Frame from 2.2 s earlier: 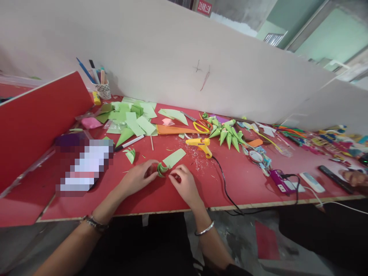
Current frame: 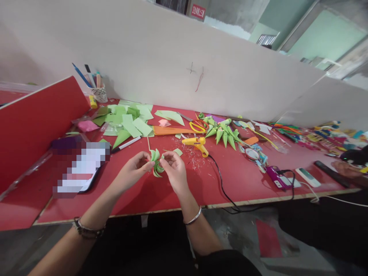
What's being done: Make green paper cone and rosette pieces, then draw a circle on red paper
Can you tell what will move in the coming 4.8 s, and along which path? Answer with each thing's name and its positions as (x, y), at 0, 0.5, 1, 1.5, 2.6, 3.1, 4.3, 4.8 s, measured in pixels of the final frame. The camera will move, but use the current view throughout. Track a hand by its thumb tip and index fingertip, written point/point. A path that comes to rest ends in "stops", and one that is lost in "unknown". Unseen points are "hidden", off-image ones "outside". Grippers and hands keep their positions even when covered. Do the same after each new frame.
curled green paper rosette piece: (158, 171) (158, 171) (158, 171) (158, 171) (161, 168) (173, 162) (162, 148) (162, 149)
curled green paper rosette piece: (155, 157) (153, 156) (140, 156) (130, 145) (128, 150) stops
yellow hot glue gun: (196, 143) (196, 143) (196, 143) (196, 143) (204, 132) (205, 132) (184, 145) (183, 145)
left hand: (155, 161)/(152, 162) (153, 158)/(149, 160) (145, 154)/(138, 156) (140, 145)/(135, 139) (157, 166)/(162, 168) (169, 163)/(169, 165) (167, 151)/(167, 160) (166, 152)/(167, 159)
right hand: (161, 159)/(163, 156) (161, 164)/(162, 162) (174, 166)/(174, 165) (198, 160)/(199, 157) (201, 142)/(201, 142) (201, 142)/(201, 143) (181, 153)/(186, 156) (183, 153)/(185, 154)

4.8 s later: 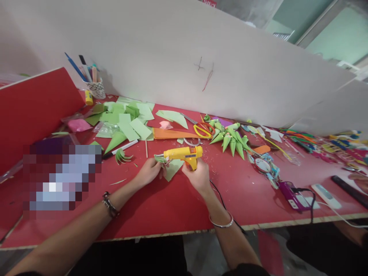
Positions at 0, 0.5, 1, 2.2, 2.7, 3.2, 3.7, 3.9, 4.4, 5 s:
right hand: (185, 164)/(187, 165) (186, 164)/(188, 165) (187, 163)/(188, 162) (190, 163)/(190, 161) (192, 162)/(192, 160) (193, 162)/(193, 158) (186, 162)/(193, 159) (186, 163)/(191, 160) (187, 163)/(190, 161) (190, 162)/(191, 160)

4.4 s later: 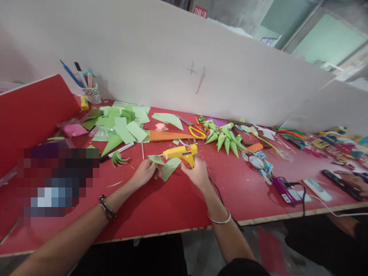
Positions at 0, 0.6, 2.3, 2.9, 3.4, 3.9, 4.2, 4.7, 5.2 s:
curled green paper rosette piece: (156, 160) (155, 158) (128, 190) (115, 190) (107, 187) (128, 183) (139, 181) (142, 182) (144, 176)
curled green paper rosette piece: (118, 159) (118, 159) (118, 159) (118, 159) (116, 155) (155, 170) (159, 177) (157, 172) (155, 172)
yellow hot glue gun: (182, 153) (184, 151) (192, 151) stops
left hand: (160, 161)/(160, 172) (160, 159)/(161, 167) (123, 192)/(129, 196) (122, 193)/(127, 198) (120, 186)/(124, 195) unknown
right hand: (183, 163)/(186, 161) (186, 162)/(187, 160) (192, 162)/(201, 149) (169, 155)/(166, 154) (117, 159)/(120, 158) (159, 168)/(155, 170) (163, 173)/(158, 175) (159, 179)/(158, 167) (159, 175)/(158, 175)

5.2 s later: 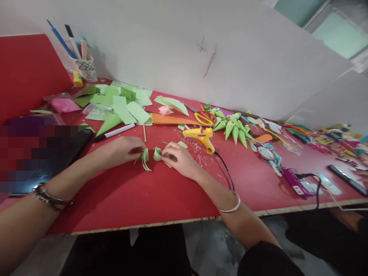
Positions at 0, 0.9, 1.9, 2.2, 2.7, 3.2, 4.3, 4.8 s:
curled green paper rosette piece: (145, 159) (148, 160) (149, 162) (149, 163) (149, 162) (150, 162) (153, 163) (153, 163)
curled green paper rosette piece: (158, 155) (155, 158) (157, 164) (157, 164) (157, 164) (158, 163) stops
left hand: (143, 153)/(141, 157) (150, 155)/(149, 158) (149, 153)/(149, 152) (149, 160)/(148, 161) (149, 160)/(145, 165) (150, 159)/(144, 166) (150, 163)/(143, 170) (149, 163)/(143, 170)
right hand: (162, 158)/(161, 158) (159, 162)/(158, 163) (161, 159)/(158, 158) (160, 160)/(158, 160) (160, 161)/(160, 162) (163, 160)/(165, 162) (164, 161)/(165, 164) (165, 162)/(167, 166)

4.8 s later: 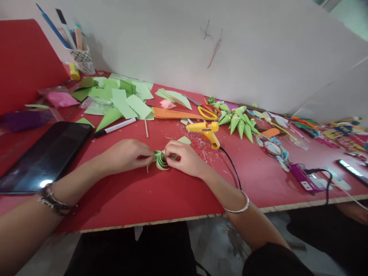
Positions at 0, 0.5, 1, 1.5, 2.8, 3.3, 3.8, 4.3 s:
left hand: (152, 159)/(145, 167) (153, 159)/(145, 167) (152, 159)/(145, 166) (153, 156)/(145, 163) (156, 158)/(154, 157) (159, 160)/(159, 150) (160, 161)/(160, 155) (158, 159)/(158, 157)
right hand: (168, 158)/(170, 162) (168, 158)/(171, 162) (168, 158)/(170, 162) (168, 154)/(167, 152) (164, 158)/(165, 157) (163, 160)/(165, 157) (160, 164)/(163, 157) (163, 161)/(165, 156)

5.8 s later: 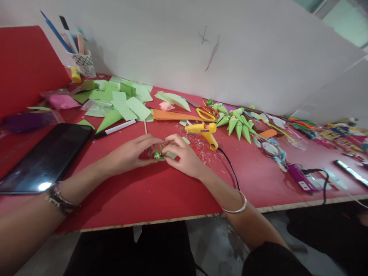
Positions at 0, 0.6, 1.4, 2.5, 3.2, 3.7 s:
left hand: (158, 159)/(163, 147) (158, 160)/(162, 143) (157, 158)/(156, 152) (160, 167)/(159, 149) (159, 162)/(157, 154) (158, 159)/(161, 147)
right hand: (166, 156)/(162, 157) (165, 157)/(160, 154) (161, 160)/(157, 150) (168, 149)/(167, 149) (161, 163)/(157, 152) (161, 161)/(158, 149)

